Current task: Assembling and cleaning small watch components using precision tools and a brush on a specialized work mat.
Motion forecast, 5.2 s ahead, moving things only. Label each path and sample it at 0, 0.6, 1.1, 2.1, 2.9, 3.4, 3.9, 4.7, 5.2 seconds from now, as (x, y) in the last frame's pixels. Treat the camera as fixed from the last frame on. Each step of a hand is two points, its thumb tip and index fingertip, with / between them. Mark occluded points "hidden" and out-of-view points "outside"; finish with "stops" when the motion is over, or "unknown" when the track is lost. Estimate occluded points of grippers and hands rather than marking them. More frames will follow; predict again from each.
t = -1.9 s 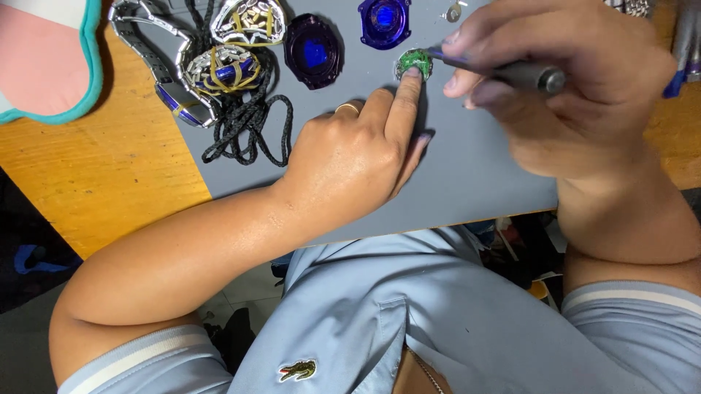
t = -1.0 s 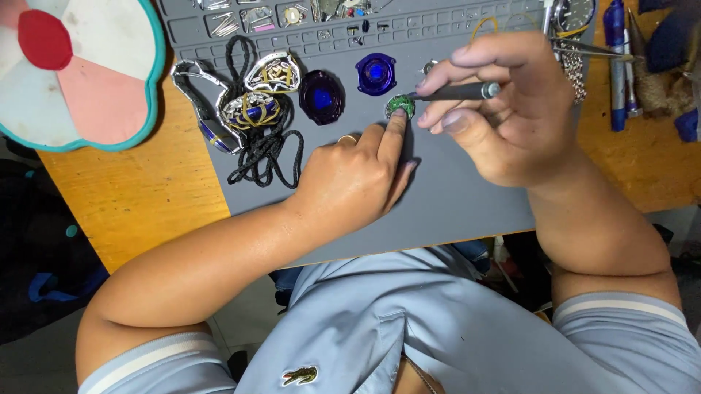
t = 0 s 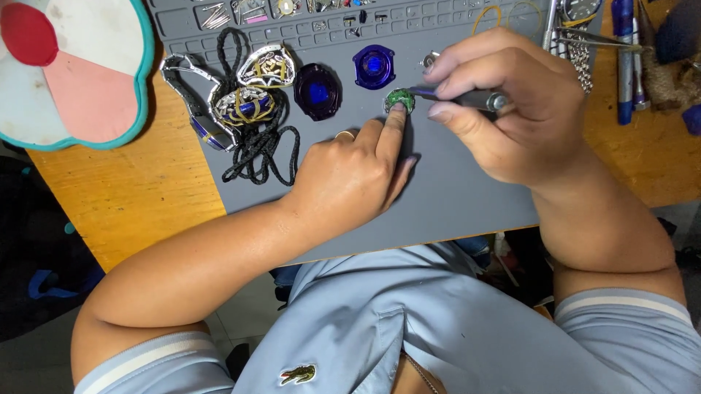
dark grey pen-shaped precision tool: (460, 97) (520, 10) (520, 34) (522, 91) (528, 96) (526, 96) (526, 98) (529, 100) (488, 104)
left hand: (411, 158)/(399, 106) (411, 157)/(399, 105) (407, 142)/(406, 113) (383, 98)/(401, 91) (393, 107)/(404, 97) (394, 106)/(404, 99) (394, 106)/(405, 99) (401, 111)/(407, 89) (430, 212)/(409, 193)
right hand: (424, 97)/(445, 90) outside/(530, 11) outside/(511, 20) (549, 98)/(557, 73) (570, 96)/(570, 73) (560, 98)/(566, 77) (547, 99)/(564, 77) (540, 89)/(561, 79) (460, 112)/(488, 89)

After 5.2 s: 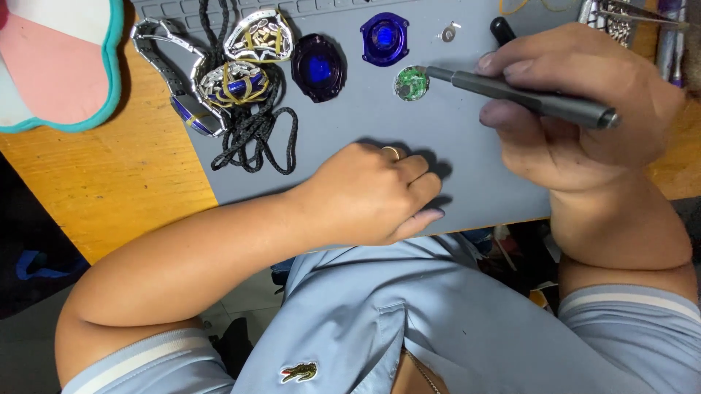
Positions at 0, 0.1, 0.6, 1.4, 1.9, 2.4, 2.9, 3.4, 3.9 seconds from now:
dark grey pen-shaped precision tool: (520, 95) (519, 92) (494, 89) (488, 84) (482, 69) (473, 88) (474, 84) (474, 89) (466, 92)
left hand: (439, 210)/(417, 187) (436, 194)/(422, 175) (425, 151)/(411, 86) (424, 150)/(411, 87) (426, 148)/(411, 87) (426, 149)/(413, 86) (425, 156)/(413, 90) stops
right hand: (486, 104)/(521, 77) (484, 100)/(513, 72) (462, 108)/(485, 65) (455, 103)/(477, 63) (477, 85)/(469, 47) (444, 97)/(481, 66) (461, 98)/(498, 45) (472, 105)/(469, 64) (450, 107)/(471, 77)

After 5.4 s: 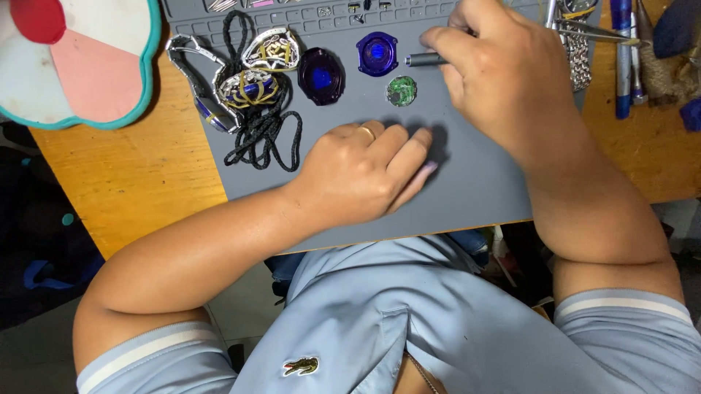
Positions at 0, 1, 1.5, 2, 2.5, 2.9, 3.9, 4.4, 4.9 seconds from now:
dark grey pen-shaped precision tool: (466, 57) hidden hidden outside (530, 48) stops
navy blue cleaning cloth: outside outside outside outside outside outside (430, 227) (396, 203) (404, 214)
left hand: (431, 161)/(422, 132) (372, 77)/(377, 77) (390, 113)/(387, 115) (387, 113)/(384, 114) (400, 115)/(393, 108) (412, 141)/(414, 126) (382, 207)/(405, 164) (392, 160)/(396, 125) (393, 163)/(383, 135)

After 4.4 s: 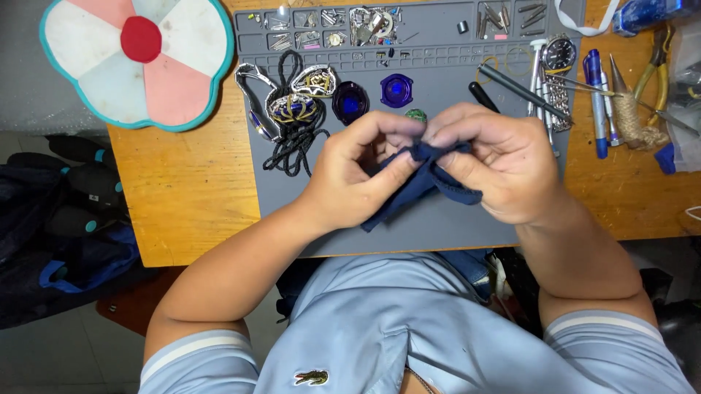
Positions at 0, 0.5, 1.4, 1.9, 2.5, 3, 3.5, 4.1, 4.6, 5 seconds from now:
navy blue cleaning cloth: (422, 178) (427, 188) (413, 169) (421, 169) (420, 191) (429, 179) (425, 173) (435, 173) stops
left hand: (416, 158)/(420, 131) (416, 160)/(410, 138) (403, 151)/(403, 142) (403, 156)/(406, 151) (405, 160)/(417, 154) (408, 156)/(417, 150) (400, 157)/(407, 147) (405, 160)/(413, 149) (407, 160)/(410, 150) (410, 169)/(409, 161)
right hand: (442, 155)/(438, 145) (437, 138)/(428, 130) (429, 144)/(429, 135) (429, 156)/(434, 144) (434, 164)/(440, 161) (433, 155)/(422, 143) (442, 147)/(427, 144) (436, 155)/(429, 148) (434, 156)/(439, 136) (430, 157)/(439, 149)

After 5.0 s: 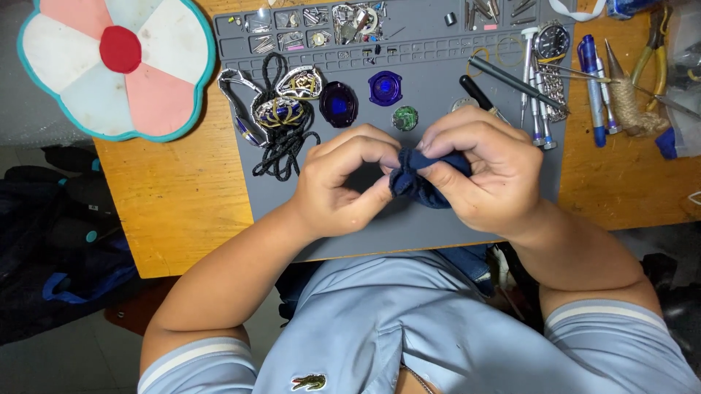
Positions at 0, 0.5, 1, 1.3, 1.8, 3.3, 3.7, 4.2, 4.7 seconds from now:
navy blue cleaning cloth: (422, 181) (413, 196) (417, 168) (410, 178) (410, 184) (434, 154) (430, 162) (390, 183) (400, 184)
left hand: (399, 174)/(397, 165) (395, 192)/(392, 181) (401, 168)/(404, 140) (393, 167)/(387, 162) (390, 161)/(393, 156) (394, 159)/(399, 127) (384, 162)/(389, 162) (373, 171)/(377, 180) (410, 209)/(379, 210)
right hand: (418, 161)/(428, 152) (418, 179)/(428, 171) (424, 162)/(423, 151) (409, 167)/(414, 157) (449, 152)/(449, 143) (494, 148)/(516, 133) (482, 139)/(513, 111) (414, 186)/(410, 171) (423, 218)/(422, 195)

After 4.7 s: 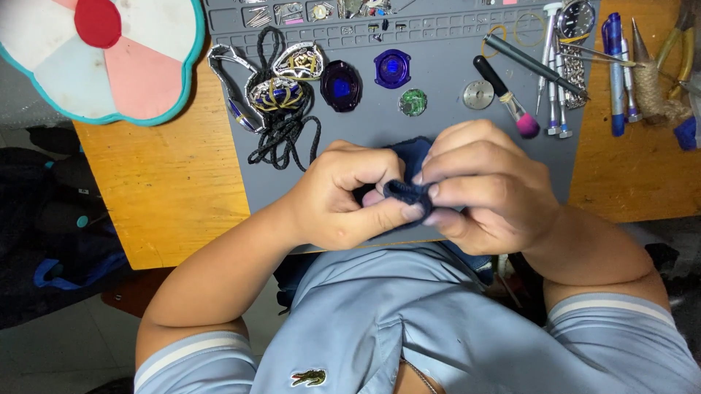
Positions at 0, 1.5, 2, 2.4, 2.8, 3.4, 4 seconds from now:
navy blue cleaning cloth: (410, 181) (421, 161) (420, 166) (401, 216) (389, 218) (384, 196) (384, 196)
tiny round metal watch part with tab: hidden (430, 162) (444, 134) (455, 112) (465, 91) (417, 110) (412, 120)
left hand: (420, 209)/(385, 209) (418, 170)/(412, 159) (416, 171)/(395, 170) (385, 201)/(412, 205) (429, 175)/(375, 172) (410, 116)/(416, 125) (406, 117)/(403, 131)
right hand: (435, 219)/(434, 194) (439, 156)/(448, 155) (438, 168)/(449, 159) (487, 100)/(512, 102) (485, 84)/(485, 86) (426, 117)/(422, 116) (418, 121)/(425, 118)

